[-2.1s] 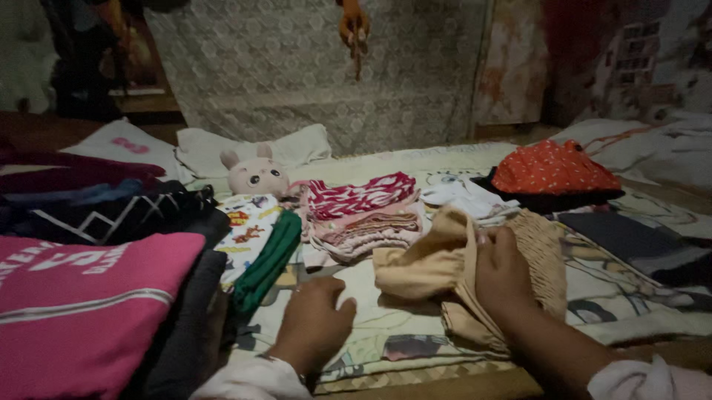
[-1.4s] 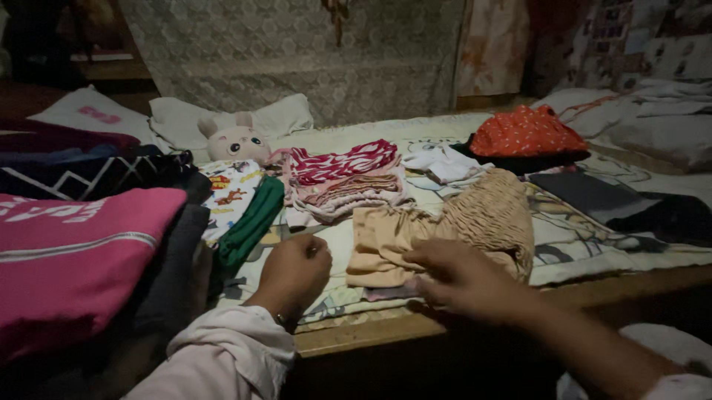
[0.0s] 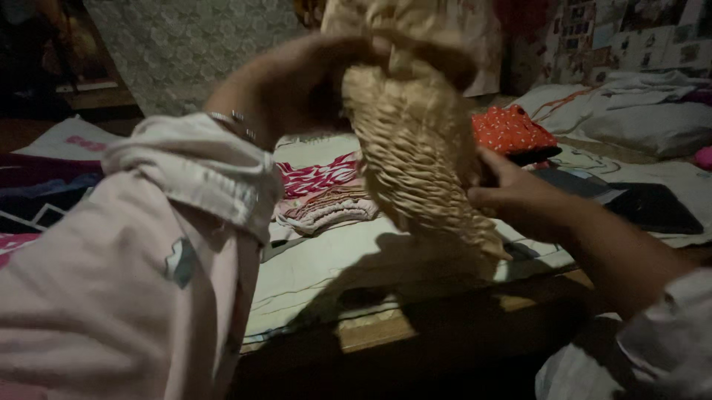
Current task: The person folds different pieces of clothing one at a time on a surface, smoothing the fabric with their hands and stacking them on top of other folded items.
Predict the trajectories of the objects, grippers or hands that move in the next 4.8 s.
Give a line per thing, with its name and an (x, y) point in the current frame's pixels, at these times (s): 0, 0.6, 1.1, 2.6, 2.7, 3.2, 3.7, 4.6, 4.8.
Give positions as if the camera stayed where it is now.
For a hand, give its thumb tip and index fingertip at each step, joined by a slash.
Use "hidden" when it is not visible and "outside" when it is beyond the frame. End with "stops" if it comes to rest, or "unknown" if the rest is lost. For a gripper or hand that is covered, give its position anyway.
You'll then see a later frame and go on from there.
beige smocked long-sleeve top: (414, 139) (376, 155) (396, 258) (380, 275) (378, 275) (383, 245) (376, 248) (388, 300) (381, 298)
left hand: (378, 54)/(395, 58) (299, 157)/(307, 164) (319, 240)/(310, 252) (304, 236)/(303, 241) (297, 226)/(298, 231) (270, 169)/(276, 150) (232, 148)/(233, 156) (308, 256)/(296, 259) (291, 260)/(279, 268)
right hand: (467, 200)/(454, 156) (485, 182)/(469, 176) (460, 222)/(462, 183) (451, 238)/(444, 226) (447, 229)/(448, 224) (464, 137)/(460, 138) (460, 149)/(446, 164) (416, 246)/(422, 225) (411, 241)/(421, 230)

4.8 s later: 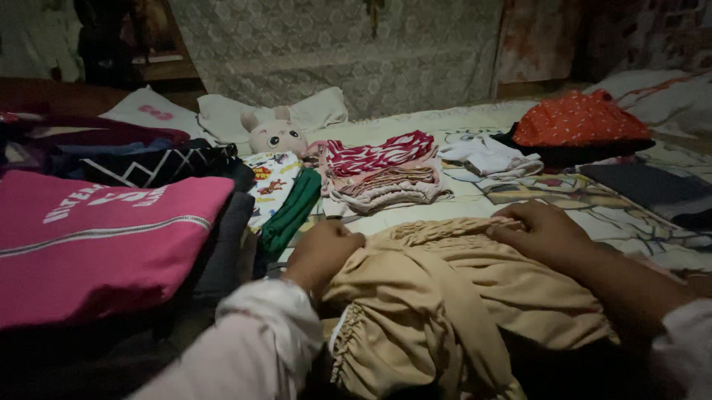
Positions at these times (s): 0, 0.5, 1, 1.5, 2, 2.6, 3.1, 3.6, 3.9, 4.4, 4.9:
beige smocked long-sleeve top: (451, 289) (450, 286) (453, 286) (454, 289) (464, 287) (463, 268) (453, 252) (434, 198) (412, 223) (425, 237) (427, 230)
left hand: (362, 241)/(347, 247) (344, 235)/(338, 241) (343, 234)/(337, 240) (341, 237)/(339, 239) (369, 283)/(342, 245) (371, 186)/(379, 180) (353, 178)/(361, 177) (310, 103)/(332, 115) (338, 167)/(336, 172) (391, 287)/(362, 281) (359, 84)/(346, 73)
right hand: (488, 233)/(498, 223) (502, 233)/(508, 227) (507, 232)/(512, 225) (510, 229)/(513, 222) (533, 205)/(539, 202) (532, 210)/(523, 204) (542, 158)/(535, 146) (568, 82)/(556, 94) (524, 138)/(519, 140) (508, 241)/(493, 222) (511, 243)/(495, 231)

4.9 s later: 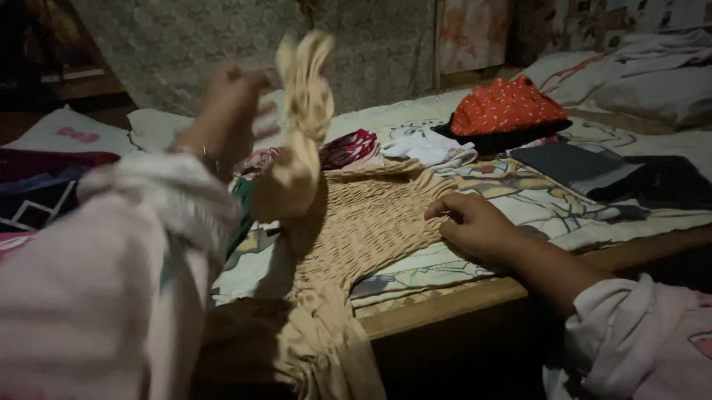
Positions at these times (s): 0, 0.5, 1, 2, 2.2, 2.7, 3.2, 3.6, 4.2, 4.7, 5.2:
beige smocked long-sleeve top: (362, 228) (362, 228) (385, 240) (373, 244) (367, 243) (363, 234) (372, 234) (369, 230) (360, 233) (368, 220) (369, 223)
left hand: (271, 82)/(259, 71) (296, 261)/(290, 273) (299, 269)/(291, 276) (292, 280)/(299, 275) (302, 262)/(291, 275) (293, 271)/(287, 275) (302, 273)/(291, 276) (295, 304)/(278, 310) (279, 210)/(295, 215) (261, 206)/(268, 202) (226, 217)/(243, 211)
right hand: (443, 231)/(428, 221) (446, 221)/(445, 207) (506, 223)/(493, 211) (415, 228)/(428, 199) (384, 233)/(402, 203) (333, 265)/(338, 234) (360, 261)/(372, 226) (329, 300)/(332, 252) (262, 310)/(296, 248) (357, 233)/(346, 227) (434, 236)/(431, 235)

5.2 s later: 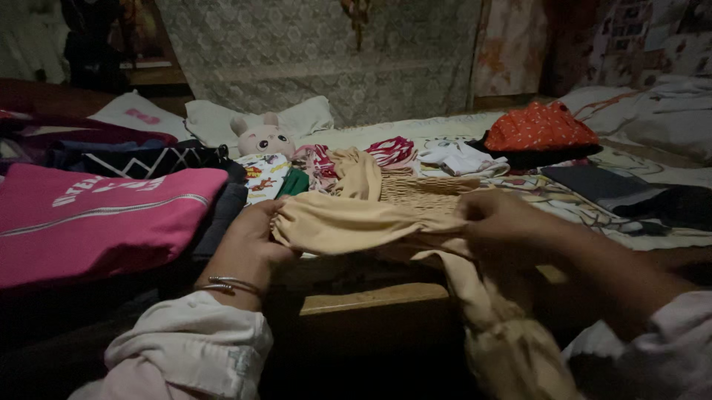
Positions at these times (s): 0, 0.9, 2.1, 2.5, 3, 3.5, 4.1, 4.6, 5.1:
beige smocked long-sleeve top: (412, 217) (415, 225) (421, 222) (417, 215) (412, 219) (405, 217) (397, 222) (406, 219) (413, 225)
left hand: (289, 198)/(303, 194) (306, 212)/(306, 202) (323, 200)/(333, 203) (303, 208)/(310, 210) (354, 229)/(348, 243) (323, 226)/(299, 215) (335, 240)/(330, 217) (337, 231)/(319, 213) (344, 216)/(320, 201)
right hand: (469, 234)/(467, 233) (513, 271)/(493, 228) (530, 256)/(513, 243) (494, 200)/(486, 185) (487, 227)/(492, 213) (491, 165)/(496, 132) (461, 223)/(443, 208) (486, 209)/(484, 209) (496, 224)/(495, 225)

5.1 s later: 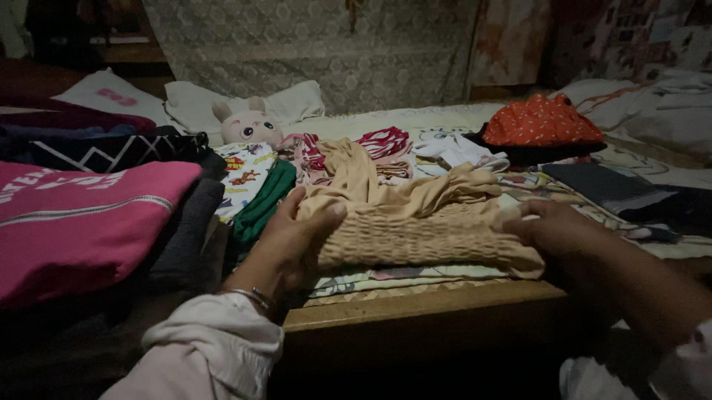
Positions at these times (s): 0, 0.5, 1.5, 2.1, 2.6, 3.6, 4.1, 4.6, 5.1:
beige smocked long-sleeve top: (412, 222) (409, 227) (404, 227) (397, 223) (399, 226) (409, 229) stops
left hand: (336, 213)/(308, 195) (347, 243)/(310, 195) (323, 214)/(318, 212) (301, 175)/(300, 177) (285, 183)/(289, 181) (301, 252)/(291, 254) (378, 206)/(375, 203) (397, 239)/(381, 248) (315, 184)/(309, 186)
right hand: (501, 223)/(498, 222) (487, 190)/(489, 174) (438, 198)/(419, 181) (378, 173)/(366, 147) (426, 206)/(418, 201) (540, 252)/(516, 229) (415, 199)/(407, 190) (420, 246)/(413, 220) (422, 236)/(418, 221)

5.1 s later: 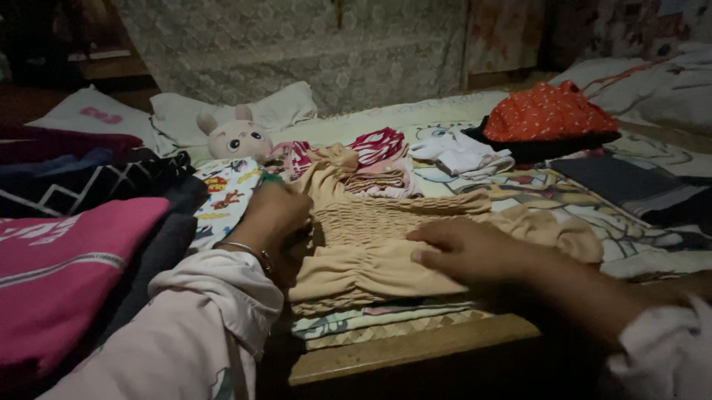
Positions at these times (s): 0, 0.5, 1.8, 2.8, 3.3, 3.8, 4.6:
beige smocked long-sleeve top: (406, 244) (418, 245) (398, 257) (401, 261) (416, 244) (406, 264) (403, 211)
left hand: (301, 198)/(296, 199) (361, 206)/(370, 191) (340, 190)/(304, 190) (341, 182)/(344, 178) (324, 254)/(323, 247) (333, 270)/(332, 260) (258, 149)/(254, 151)
right hand: (417, 253)/(413, 234) (461, 208)/(453, 205) (443, 213)/(428, 189) (444, 194)/(432, 199) (528, 151)/(532, 144) (416, 287)/(421, 261) (510, 112)/(488, 109)

